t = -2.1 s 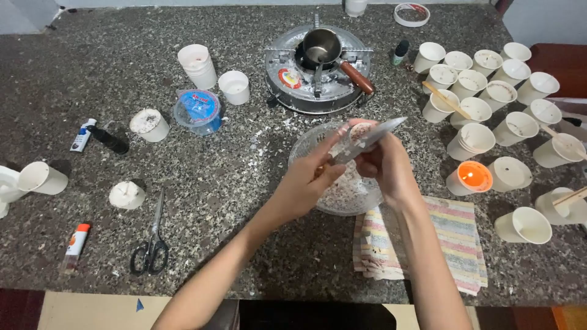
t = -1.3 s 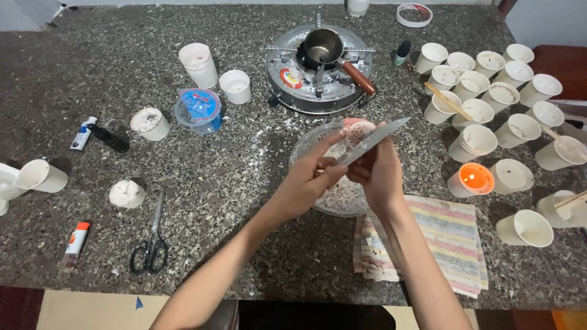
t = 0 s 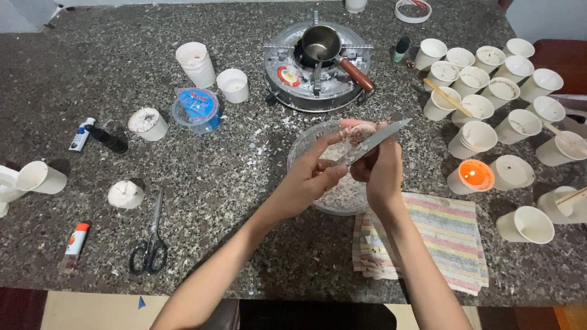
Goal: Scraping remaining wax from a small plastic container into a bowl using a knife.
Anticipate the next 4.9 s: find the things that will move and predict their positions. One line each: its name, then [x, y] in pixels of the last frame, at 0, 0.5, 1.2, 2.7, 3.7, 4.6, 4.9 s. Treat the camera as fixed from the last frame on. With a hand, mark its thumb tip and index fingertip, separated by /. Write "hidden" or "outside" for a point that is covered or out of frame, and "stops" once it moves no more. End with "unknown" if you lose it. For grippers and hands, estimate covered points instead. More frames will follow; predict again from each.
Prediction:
knife with yellow handle: [353, 154] [341, 142] [320, 158] [336, 147] [360, 165] [349, 148] [363, 165]
small round white wax cup: [363, 138] [348, 153] [365, 134] [368, 141] [370, 143] [358, 155] [367, 146]
left hand: [344, 167]/[349, 138] [335, 153]/[337, 145] [327, 163]/[330, 154] [327, 144]/[342, 145] [352, 177]/[355, 146] [340, 160]/[342, 154] [354, 175]/[357, 146]
right hand: [381, 125]/[341, 124] [364, 136]/[332, 153] [375, 129]/[357, 123] [396, 116]/[354, 134] [399, 121]/[354, 141] [385, 126]/[351, 145] [399, 123]/[355, 144]

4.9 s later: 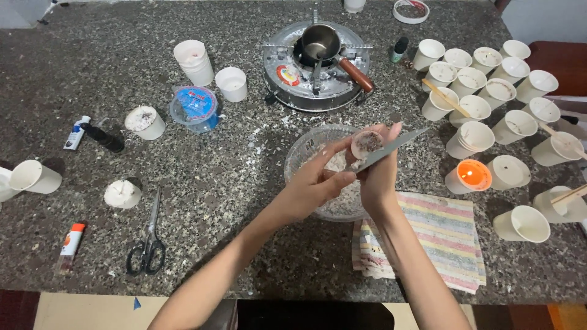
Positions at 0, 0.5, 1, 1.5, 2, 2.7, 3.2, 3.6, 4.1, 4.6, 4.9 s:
knife with yellow handle: [363, 165] [363, 161] [357, 154] [337, 146] [338, 153] [347, 151] [342, 146] [335, 139] [347, 147] [335, 134] [337, 142]
small round white wax cup: [367, 146] [364, 148] [359, 151] [364, 141] [359, 142] [358, 135] [352, 138] [348, 142] [350, 140] [348, 140] [362, 134]
left hand: [354, 175]/[357, 146] [351, 173]/[353, 147] [349, 167]/[351, 150] [330, 148]/[335, 138] [332, 152]/[334, 148] [338, 161]/[339, 132] [336, 156]/[338, 136] [331, 150]/[334, 136] [334, 159]/[337, 131] [328, 147]/[338, 134] [329, 147]/[339, 138]
right hand: [398, 124]/[354, 144] [392, 122]/[357, 143] [383, 134]/[357, 146] [396, 120]/[355, 134] [357, 139]/[350, 141] [364, 146]/[351, 144] [359, 143]/[344, 160] [357, 142]/[339, 152] [358, 150]/[344, 152] [350, 141]/[352, 125] [372, 129]/[366, 123]

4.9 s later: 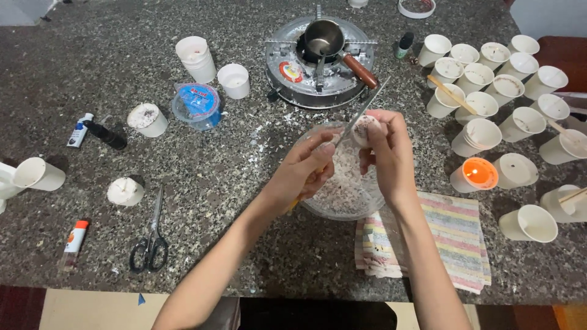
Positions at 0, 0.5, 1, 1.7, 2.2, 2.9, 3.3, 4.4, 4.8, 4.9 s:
knife with yellow handle: [340, 139] [359, 150] [350, 144] [351, 143] [345, 140] [335, 125] [348, 141] [338, 128] [324, 122] [326, 122]
small round white wax cup: [365, 131] [360, 131] [357, 133] [355, 133] [347, 143] [346, 135] [350, 130] [337, 137] [330, 142] [332, 142]
left hand: [332, 144]/[342, 135] [341, 164]/[345, 124] [340, 151]/[350, 123] [340, 155]/[345, 133] [334, 151]/[340, 138] [327, 141]/[333, 130] [337, 153]/[344, 115] [328, 142]/[328, 132] [319, 137]/[321, 136] [317, 136]/[321, 138]
right hand: [375, 126]/[369, 120] [368, 130]/[353, 129] [364, 144]/[349, 136] [362, 139]/[345, 135] [360, 140]/[346, 154] [344, 145]/[348, 128] [359, 146]/[350, 148] [339, 149]/[339, 159] [331, 151]/[329, 161] [330, 153]/[326, 152]

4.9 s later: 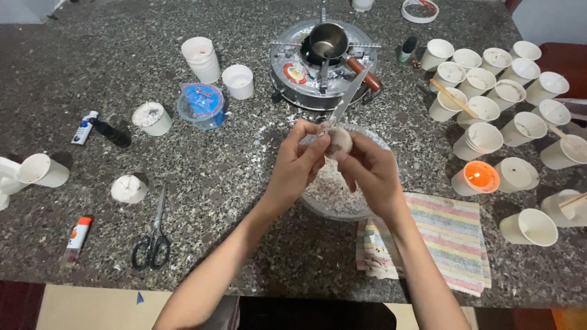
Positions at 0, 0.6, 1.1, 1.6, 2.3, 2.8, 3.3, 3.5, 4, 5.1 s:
knife with yellow handle: [331, 122] [325, 155] [326, 161] [311, 156] [326, 139] [345, 149] [339, 138] [351, 145] [355, 152] [352, 150]
small round white wax cup: [338, 142] [367, 128] [375, 116] [380, 113] [370, 137] [384, 130] [363, 147] [386, 134] stops
left hand: [323, 136]/[326, 138] [327, 166]/[324, 151] [326, 170]/[333, 151] [315, 151]/[326, 149] [318, 142]/[329, 143] [337, 162]/[321, 171] [329, 150]/[313, 161] [339, 159]/[323, 171] stops
right hand: [335, 153]/[331, 152] [369, 135]/[358, 130] [377, 122]/[367, 120] [385, 105]/[376, 113] [375, 131]/[360, 132] [388, 122]/[374, 133] [364, 137]/[361, 149] [392, 127]/[384, 137] [393, 122]/[386, 134] [389, 130]/[378, 138]

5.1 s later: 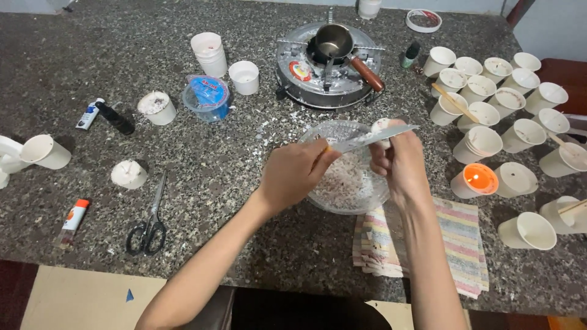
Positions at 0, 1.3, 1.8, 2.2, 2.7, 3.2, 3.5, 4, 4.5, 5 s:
knife with yellow handle: [350, 145] [351, 142] [352, 141] [353, 142] [341, 127] [349, 137] [347, 135] [347, 133] [340, 129] [357, 146]
small round white wax cup: [382, 133] [372, 134] [370, 133] [375, 131] [340, 150] [374, 127] [373, 123] [349, 133] [377, 131] [393, 131]
left hand: [338, 154]/[323, 166] [337, 149]/[323, 160] [335, 150]/[325, 165] [337, 150]/[325, 159] [325, 140]/[316, 152] [332, 149]/[321, 163] [332, 147]/[319, 157] [335, 145]/[321, 157] [332, 143]/[316, 154] [342, 155]/[329, 163]
right hand: [387, 127]/[376, 134] [374, 131]/[374, 148] [370, 140]/[369, 153] [374, 130]/[379, 148] [337, 142]/[332, 161] [380, 131]/[369, 144] [379, 127]/[367, 144] [358, 136]/[344, 153] [386, 129]/[370, 148] [404, 122]/[390, 143]

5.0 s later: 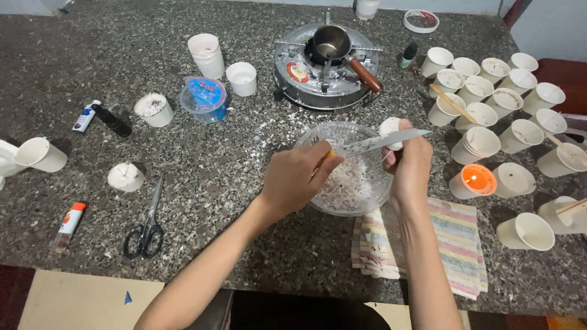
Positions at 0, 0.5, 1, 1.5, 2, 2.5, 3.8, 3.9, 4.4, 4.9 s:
small round white wax cup: [392, 133] [385, 136] [384, 136] [368, 142] [375, 138] [370, 142] [375, 142] [377, 139] [382, 135] [392, 137]
right hand: [403, 124]/[388, 144] [390, 129]/[381, 149] [389, 128]/[382, 146] [369, 146]/[364, 160] [371, 142]/[369, 157] [367, 144]/[373, 157] [379, 142]/[374, 164] [375, 138]/[372, 158] [392, 121]/[374, 130] [405, 126]/[385, 141]

